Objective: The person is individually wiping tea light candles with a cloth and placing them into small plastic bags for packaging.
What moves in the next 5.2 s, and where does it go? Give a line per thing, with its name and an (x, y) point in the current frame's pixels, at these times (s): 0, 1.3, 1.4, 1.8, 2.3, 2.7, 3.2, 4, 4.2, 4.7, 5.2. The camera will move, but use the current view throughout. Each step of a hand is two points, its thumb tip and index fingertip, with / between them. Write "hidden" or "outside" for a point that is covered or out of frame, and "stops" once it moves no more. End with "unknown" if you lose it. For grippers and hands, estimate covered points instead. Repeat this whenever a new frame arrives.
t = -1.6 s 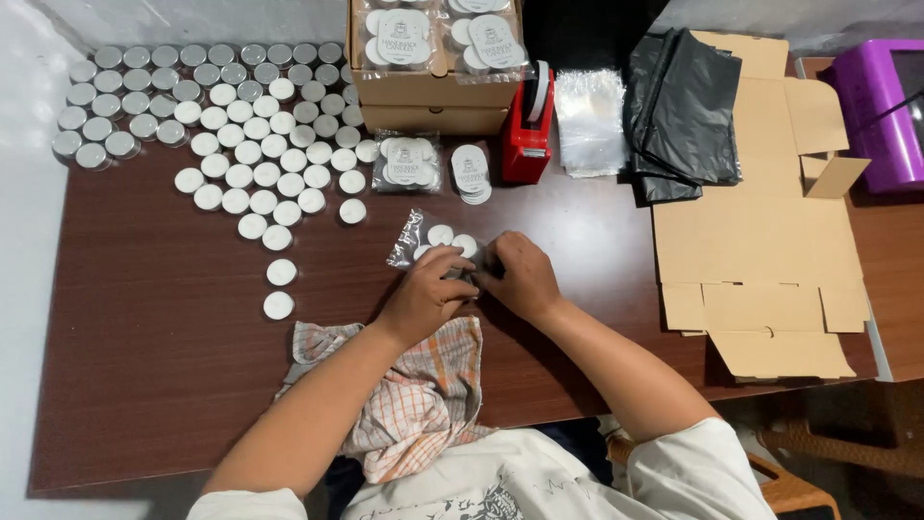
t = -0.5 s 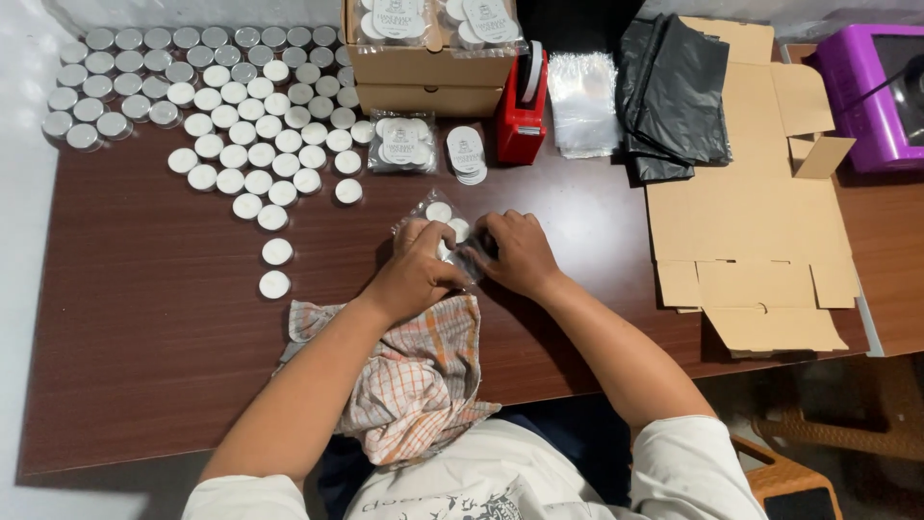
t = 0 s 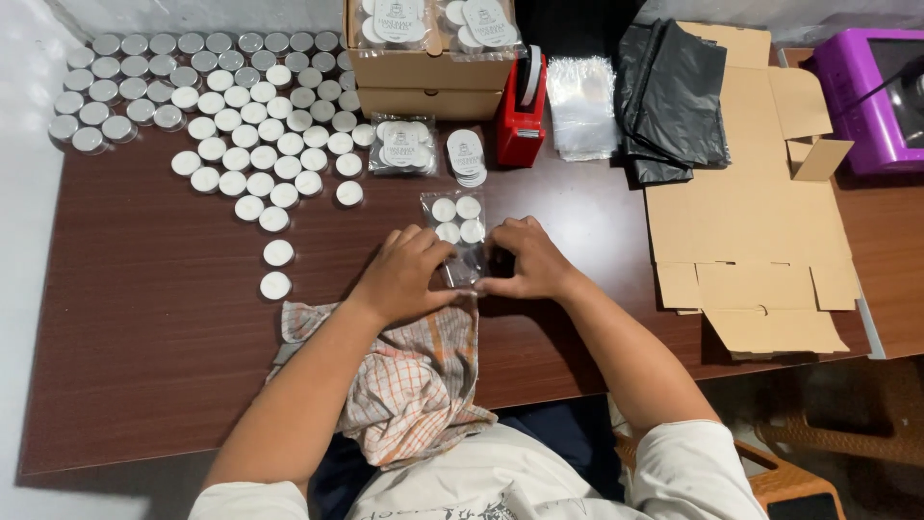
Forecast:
white oval printed label: (465, 150) (473, 284) (472, 294) (468, 271) (465, 235) (463, 232) (460, 229) (460, 222) stops
left hand: (455, 297)/(451, 258) (453, 273)/(449, 268) (451, 272)/(447, 266) (446, 262)/(445, 265) (455, 268)/(454, 270) (455, 271)/(453, 268) (455, 279)/(454, 274) (462, 279)/(458, 276) (461, 279)/(454, 278) (457, 283)/(452, 278) (438, 272)/(449, 265)
right hand: (474, 287)/(489, 258) (485, 295)/(492, 299) (482, 307)/(487, 309) (472, 281)/(484, 293) (465, 257)/(472, 262) (471, 260)/(477, 265) (472, 249)/(472, 248) (478, 251)/(482, 249) (478, 255)/(481, 252) (484, 258)/(484, 242) (514, 266)/(495, 243)

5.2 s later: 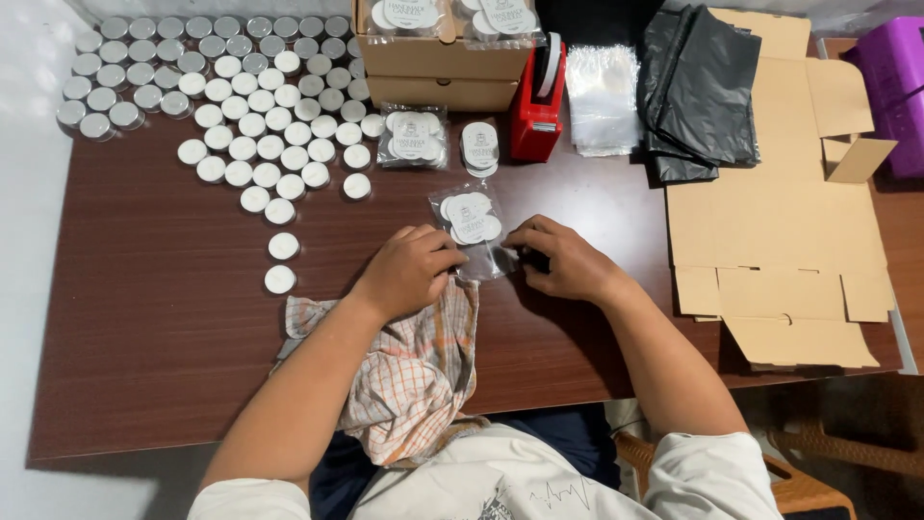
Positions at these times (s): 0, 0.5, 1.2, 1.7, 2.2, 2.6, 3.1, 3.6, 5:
clear plastic bag of four tea lights: (471, 225) (471, 226) (484, 247) (478, 250) (480, 251) (475, 249) (475, 254) (478, 257) (478, 268)
left hand: (445, 271)/(456, 264) (454, 270)/(456, 260) (456, 241)/(455, 239) (471, 254)/(460, 226) (467, 246)/(461, 236) (465, 239)/(457, 231) (463, 242)/(456, 236) (443, 242)/(450, 242) (481, 304)/(480, 265)
right hand: (524, 267)/(504, 243) (516, 247)/(508, 244) (521, 239)/(517, 229) (504, 239)/(502, 230) (512, 233)/(508, 227) (512, 234)/(507, 225) (507, 241)/(507, 231) (516, 235)/(505, 240) (501, 264)/(498, 261)

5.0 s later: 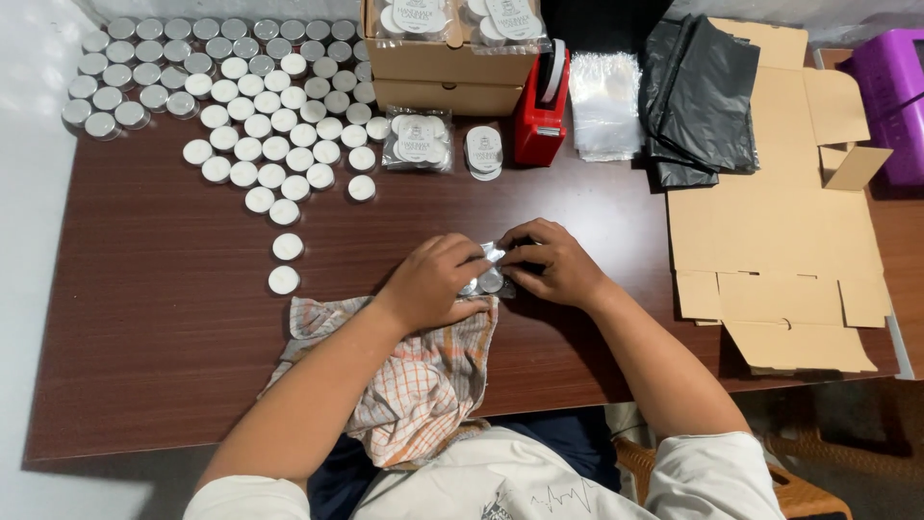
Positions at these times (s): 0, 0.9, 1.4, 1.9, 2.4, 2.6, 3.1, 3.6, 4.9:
clear plastic bag of four tea lights: (482, 270) (480, 269) (477, 255) (478, 254) (480, 248) stops
left hand: (485, 306)/(484, 268) (480, 296)/(486, 276) (481, 278)/(480, 260) (470, 282)/(469, 255) (474, 278)/(470, 257) (473, 279)/(471, 257) (471, 279)/(471, 256) (473, 280)/(470, 257) (468, 272)/(465, 251)
right hand: (505, 267)/(502, 263) (505, 268)/(498, 259) (502, 259)/(496, 256) (505, 257)/(499, 256) (544, 184)/(545, 168) (571, 127)/(569, 121) (552, 119)/(546, 120) (551, 137)/(547, 140) (484, 244)/(490, 232)

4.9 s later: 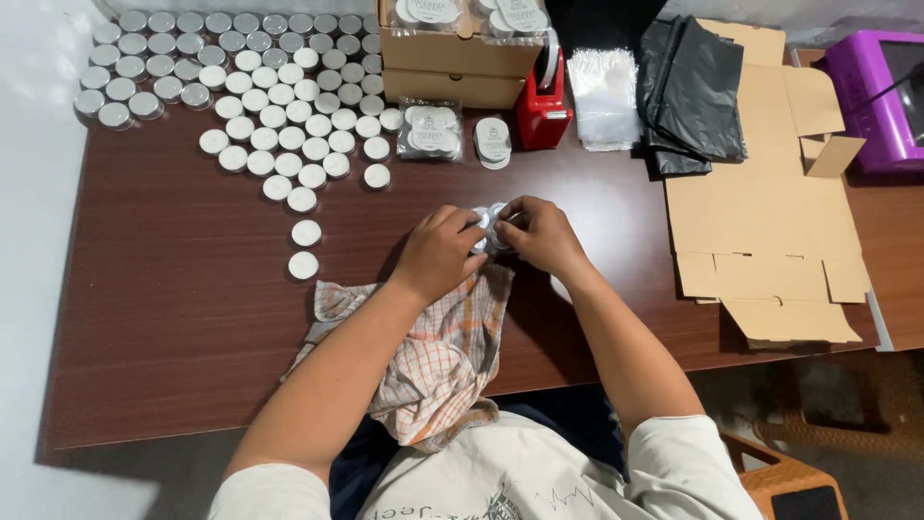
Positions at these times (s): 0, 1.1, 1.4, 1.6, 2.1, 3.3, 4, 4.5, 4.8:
clear plastic bag of four tea lights: (491, 230) (493, 230) (495, 230) (502, 224) (488, 218) (484, 222) (489, 231) (475, 223) (507, 184)
white oval printed label: hidden hidden hidden hidden (487, 217) (479, 225) (482, 233) (470, 224) (506, 181)
left hand: (482, 257)/(479, 236) (495, 262)/(485, 214) (487, 262)/(488, 207) (477, 250)/(500, 208) (476, 213)/(484, 209) (472, 198)/(487, 205) (468, 200)/(484, 197) (453, 186)/(468, 185) (451, 189)/(462, 191)
right hand: (498, 227)/(502, 217) (524, 240)/(530, 216) (507, 225)/(516, 195) (509, 229)/(517, 182) (516, 224)/(505, 220) (511, 206)/(503, 201) (511, 201)/(498, 207) (490, 227)/(486, 214) (528, 189)/(528, 183)

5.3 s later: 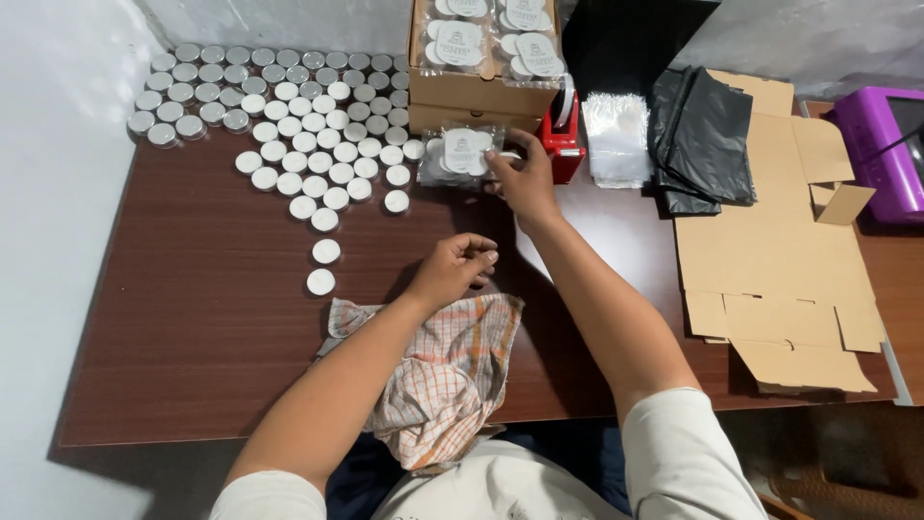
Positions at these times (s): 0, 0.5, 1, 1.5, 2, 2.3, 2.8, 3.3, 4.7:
orange and white checked cloth: (440, 374) (440, 374) (437, 378) (435, 354) (445, 349) (472, 333) (461, 332) (462, 345) (464, 344)
white tea light candle: (321, 282) (321, 282) (321, 282) (321, 282) (321, 282) (321, 282) (348, 290) (486, 278) (498, 248)
left hand: (493, 256)/(494, 246) (499, 261)/(496, 249) (490, 316)/(491, 303) (501, 293)/(498, 264) (466, 323)/(466, 312) (492, 300)/(490, 282) (366, 294)/(354, 272) (492, 245)/(506, 256) (512, 255)/(505, 229)
right hand: (486, 151)/(511, 133) (549, 202)/(546, 191) (558, 219)/(559, 207) (557, 218)/(558, 206) (519, 261)/(515, 257) (548, 245)/(545, 244) (553, 252)/(548, 237) (509, 310)/(509, 260) (503, 299)/(507, 241)

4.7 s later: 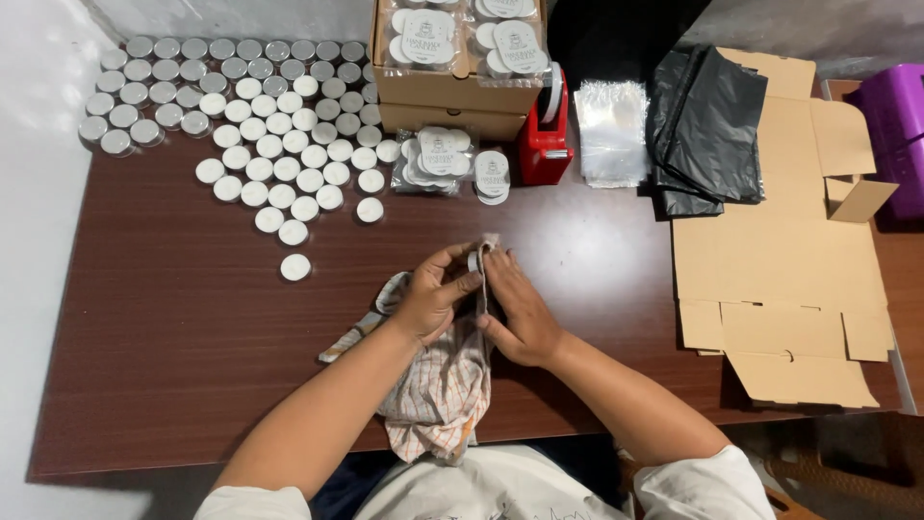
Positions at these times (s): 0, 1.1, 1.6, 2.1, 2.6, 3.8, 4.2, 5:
left hand: (486, 275)/(480, 246) (469, 260)/(472, 267) (497, 295)/(489, 273) (496, 303)/(493, 280) (485, 280)/(488, 264) (476, 267)/(480, 255) (470, 260)/(481, 258) (480, 278)/(487, 262)
right hand: (479, 320)/(483, 258) (476, 344)/(477, 277) (495, 330)/(478, 290) (492, 337)/(473, 300) (489, 321)/(481, 263) (470, 324)/(478, 250) (468, 339)/(473, 265) (475, 316)/(484, 247)

